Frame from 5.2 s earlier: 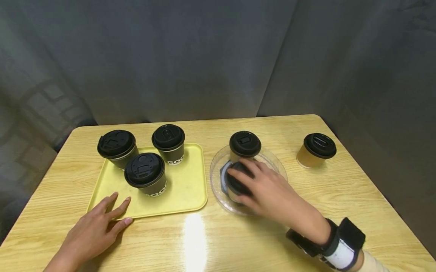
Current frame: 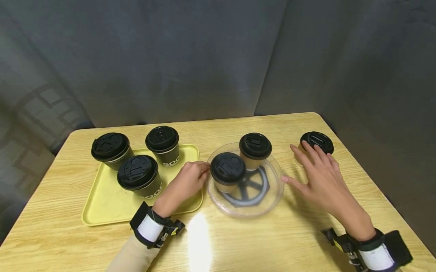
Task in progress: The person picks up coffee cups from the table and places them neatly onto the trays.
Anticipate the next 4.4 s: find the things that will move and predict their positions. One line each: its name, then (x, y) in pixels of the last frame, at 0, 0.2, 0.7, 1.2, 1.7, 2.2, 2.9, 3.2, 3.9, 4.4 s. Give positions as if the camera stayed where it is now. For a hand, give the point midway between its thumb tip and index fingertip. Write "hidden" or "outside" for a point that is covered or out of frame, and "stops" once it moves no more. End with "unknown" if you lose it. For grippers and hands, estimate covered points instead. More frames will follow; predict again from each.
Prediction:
brown coffee cup with black lid: (314, 148) (314, 148) (313, 149) (311, 149) (311, 150) (314, 157) (301, 171) (290, 174) (256, 187) (254, 188)
left hand: (212, 172) (213, 170) (215, 165) (215, 160) (215, 160) (215, 159) (215, 158) stops
right hand: (290, 163) (297, 157) (310, 142) (311, 140) (312, 141) (314, 150) (300, 168) (288, 173) (254, 188) (249, 189)

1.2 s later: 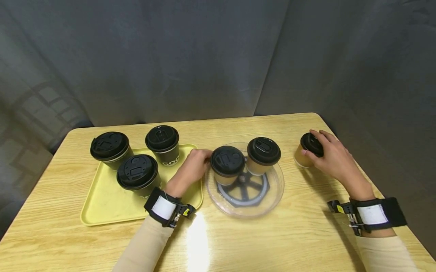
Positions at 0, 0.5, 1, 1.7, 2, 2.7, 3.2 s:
brown coffee cup with black lid: (312, 150) (311, 150) (315, 158) (303, 172) (292, 175) (258, 188) (255, 188)
right hand: (312, 141) (312, 142) (316, 150) (302, 169) (290, 174) (255, 189) (250, 190)

